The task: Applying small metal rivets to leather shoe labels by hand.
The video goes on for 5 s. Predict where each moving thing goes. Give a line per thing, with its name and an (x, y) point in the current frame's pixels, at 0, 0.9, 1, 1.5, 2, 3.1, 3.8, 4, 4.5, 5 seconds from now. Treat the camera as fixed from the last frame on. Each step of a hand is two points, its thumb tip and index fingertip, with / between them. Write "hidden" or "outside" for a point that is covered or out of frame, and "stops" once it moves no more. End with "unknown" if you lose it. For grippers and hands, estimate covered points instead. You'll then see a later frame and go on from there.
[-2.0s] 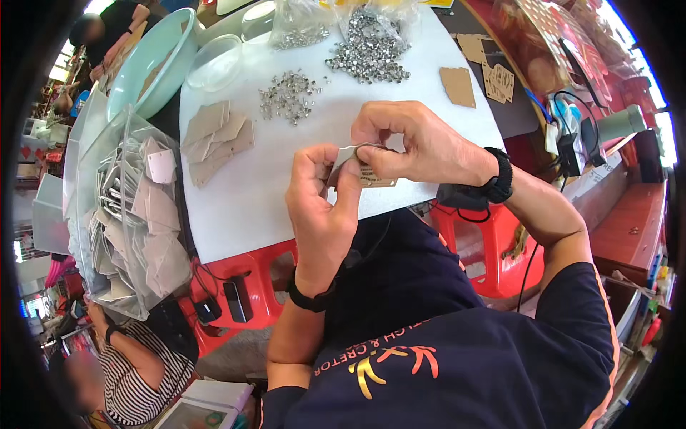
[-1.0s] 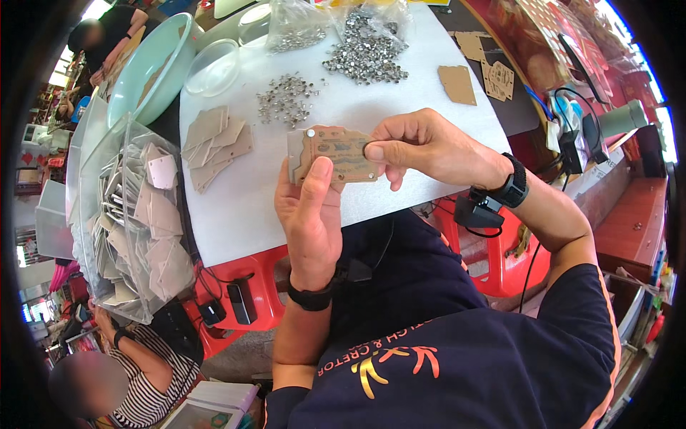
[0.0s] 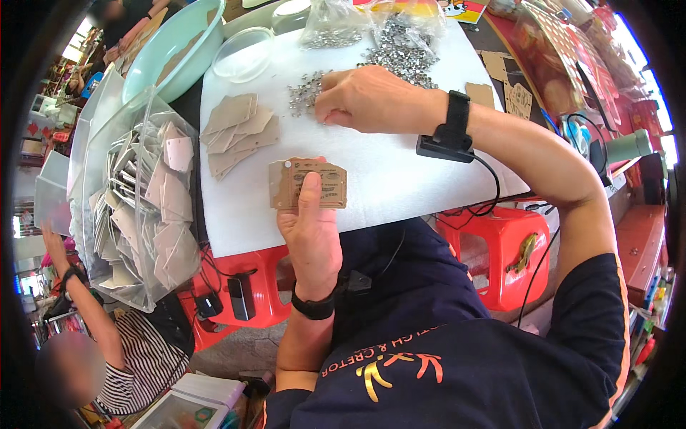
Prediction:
brown printed label with riveted backing plate: (308, 184) (309, 183) (308, 183) (314, 182) (334, 172) (344, 161) (353, 164) (353, 164) (348, 158) (339, 165)
small metal rivet post: hidden hidden (322, 122) (363, 123) (374, 126) (365, 133) (376, 144) (381, 150) (375, 149) hidden
left hand: (311, 182)/(303, 161) (312, 179)/(304, 158) (311, 179)/(302, 158) (317, 178)/(310, 156) (341, 170)/(334, 144) (352, 158)/(347, 135) (363, 164)/(360, 141) (362, 167)/(359, 142) (360, 159)/(356, 139) (343, 161)/(341, 142)
right hand: (331, 118)/(330, 114) (335, 124)/(342, 118) (330, 128)/(340, 121) (377, 127)/(383, 121) (384, 126)/(389, 123) (375, 134)/(377, 132) (385, 151)/(376, 158) (389, 152)/(375, 159) (383, 159)/(371, 154) (375, 166)/(381, 173)

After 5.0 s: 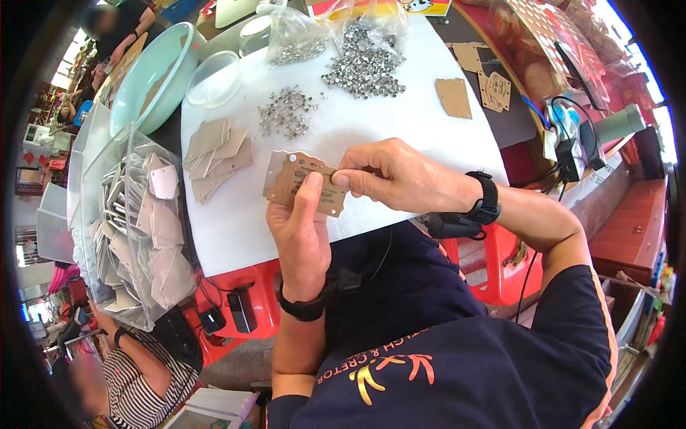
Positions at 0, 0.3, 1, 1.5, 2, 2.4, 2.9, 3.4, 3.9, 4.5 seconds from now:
brown printed label with riveted backing plate: (305, 182) (315, 182) (312, 181) (311, 179) (312, 180) (312, 179) (312, 178) (313, 178) (313, 177) (321, 179)
small metal rivet cap: hidden hidden (365, 96) (374, 138) (377, 144) (374, 143) (341, 169) (336, 164) (335, 162) (346, 169)
left hand: (308, 178)/(306, 159) (315, 177)/(317, 161) (317, 178)/(314, 159) (318, 173)/(315, 154) (319, 175)/(315, 156) (321, 173)/(315, 154) (324, 176)/(315, 154) (330, 176)/(326, 159) (330, 174)/(328, 162) (339, 176)/(339, 161)
right hand: (339, 180)/(349, 184) (342, 173)/(355, 187) (373, 93)/(375, 91) (386, 142)/(393, 139) (391, 135)/(389, 131) (385, 143)/(385, 136) (352, 173)/(355, 166) (350, 170)/(352, 161) (348, 166)/(350, 158) (356, 172)/(357, 164)

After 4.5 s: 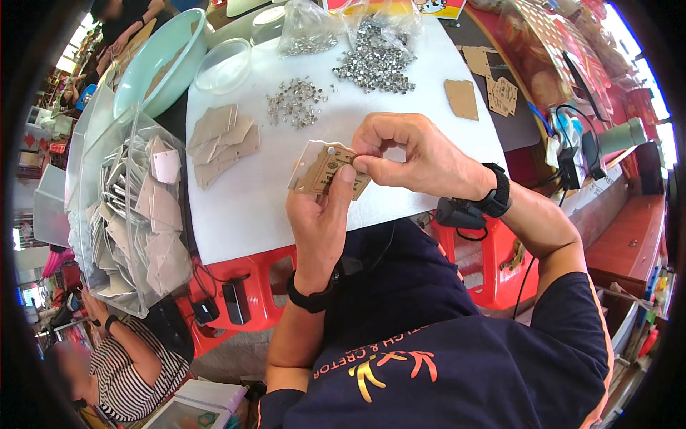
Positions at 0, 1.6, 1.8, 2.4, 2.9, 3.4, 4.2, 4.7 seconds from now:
brown printed label with riveted backing plate: (328, 169) (267, 185) (267, 184) (268, 183) (268, 182) (267, 183) (287, 126) (280, 105)
small metal rivet cap: (354, 161) (271, 164) (273, 163) (275, 161) (275, 162) (274, 162) (295, 105) (292, 86)
small metal rivet post: hidden hidden hidden hidden (306, 122) (309, 128) (349, 148) (347, 142)
left hand: (347, 168)/(347, 153) (285, 183)/(283, 170) (286, 184)/(282, 169) (287, 182)/(286, 167) (288, 180)/(286, 167) (286, 182)/(282, 167) (310, 126)/(311, 114) (303, 107)/(304, 95)
right hand: (364, 164)/(364, 156) (330, 99)/(333, 97) (322, 107)/(322, 105) (334, 116)/(335, 111) (316, 120)/(319, 117) (322, 130)/(324, 121) (359, 147)/(373, 144) (359, 142)/(363, 139)

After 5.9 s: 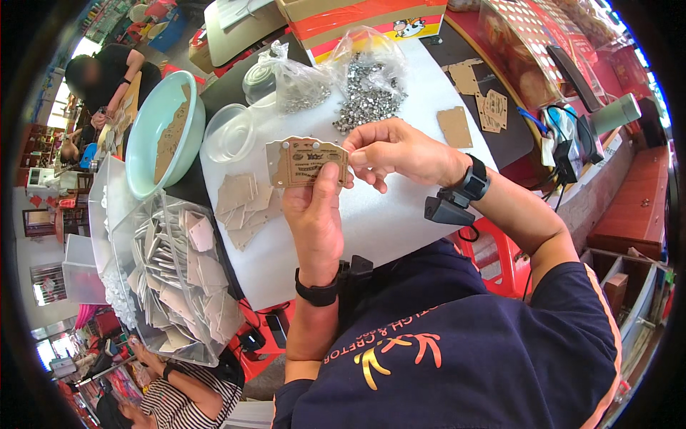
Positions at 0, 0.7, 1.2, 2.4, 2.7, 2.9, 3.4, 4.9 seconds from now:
brown printed label with riveted backing plate: (308, 163) (313, 179) (323, 195) (325, 192) (325, 191) (323, 187) (325, 175) (324, 177)
small metal rivet cap: (316, 146) (320, 163) (330, 182) (332, 178) (332, 177) (332, 173) (336, 158) (335, 158)
small metal rivet post: (348, 157) (341, 174) hidden hidden hidden hidden hidden hidden
small metal rivet cap: hidden hidden hidden (389, 131) (384, 143) (377, 153) (363, 166) (356, 170)
left hand: (329, 168)/(325, 147) (329, 179)/(322, 165) (339, 201)/(330, 181) unknown
right hand: (350, 156)/(346, 164) (347, 176)/(351, 179) (356, 191)/(356, 197) (398, 132)/(403, 130) (390, 147)/(393, 142) (381, 154)/(381, 161) (367, 167)/(368, 176) (362, 176)/(359, 172)

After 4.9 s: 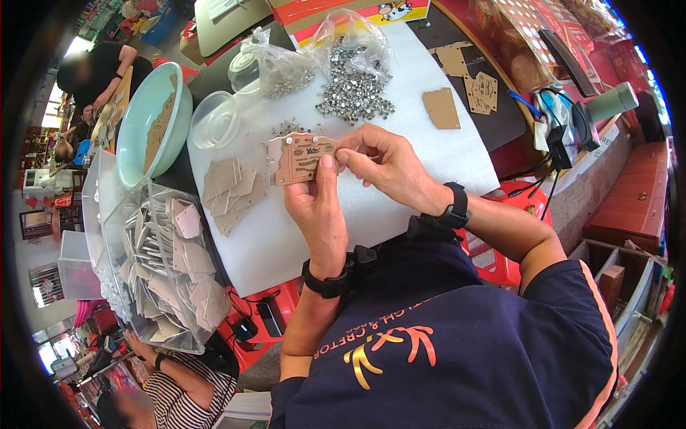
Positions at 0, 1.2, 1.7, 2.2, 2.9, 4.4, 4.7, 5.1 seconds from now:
brown printed label with riveted backing plate: (304, 159) (327, 162) outside hidden hidden hidden hidden hidden
brown leather shoe label: (441, 108) (441, 108) (441, 108) (440, 106) (363, 197) (252, 245) (251, 237) (244, 212)
silver backing plate with holes: hidden hidden hidden hidden hidden (232, 167) (229, 175) (260, 154)
small metal rivet cap: (315, 139) (338, 147) hidden hidden hidden hidden hidden hidden
left hand: (326, 160)/(310, 137) (339, 163)/(341, 151) (322, 168)/(332, 167) (323, 169)/(332, 166) (353, 185)/(361, 171) (255, 237)/(260, 221) (253, 230)/(259, 213) (251, 200)/(254, 173)
right hand: (343, 156)/(341, 153) (358, 155)/(363, 165) outside (438, 119)/(443, 94) (365, 168)/(360, 172) (247, 178)/(237, 174) (242, 154)/(251, 150) (291, 137)/(292, 143)

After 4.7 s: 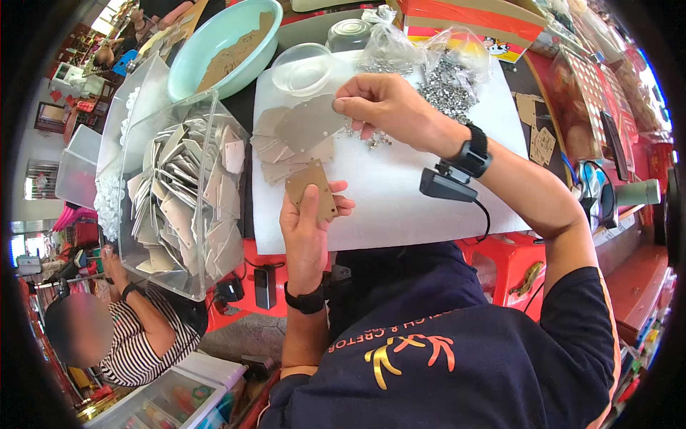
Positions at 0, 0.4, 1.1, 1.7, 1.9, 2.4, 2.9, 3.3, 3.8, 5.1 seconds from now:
brown leather shoe label: (311, 193) (337, 160) (367, 118) (407, 147) (419, 156) (421, 144) (421, 154) (420, 154) (431, 143) (442, 159)
silver backing plate with holes: (311, 122) (362, 114) (367, 147) (380, 135) (418, 151) (442, 156) (437, 175) (433, 179) (416, 178) (397, 155)
left hand: (311, 187)/(320, 174) (337, 153)/(344, 130) (313, 148)/(362, 115) (361, 147)/(383, 128) (417, 167)/(406, 136) (375, 153)/(375, 123) (394, 144)/(414, 143) (399, 142)/(417, 142) (411, 155)/(417, 155) (414, 157)/(418, 146)
right hand: (337, 108)/(341, 109) (402, 112)/(394, 118) (406, 186)/(414, 171) (400, 186)/(403, 176) (426, 123)/(416, 143) (443, 134)/(428, 123) (437, 148)/(429, 145) (437, 156)/(432, 152) (442, 123)/(435, 127) (451, 143)/(433, 150)

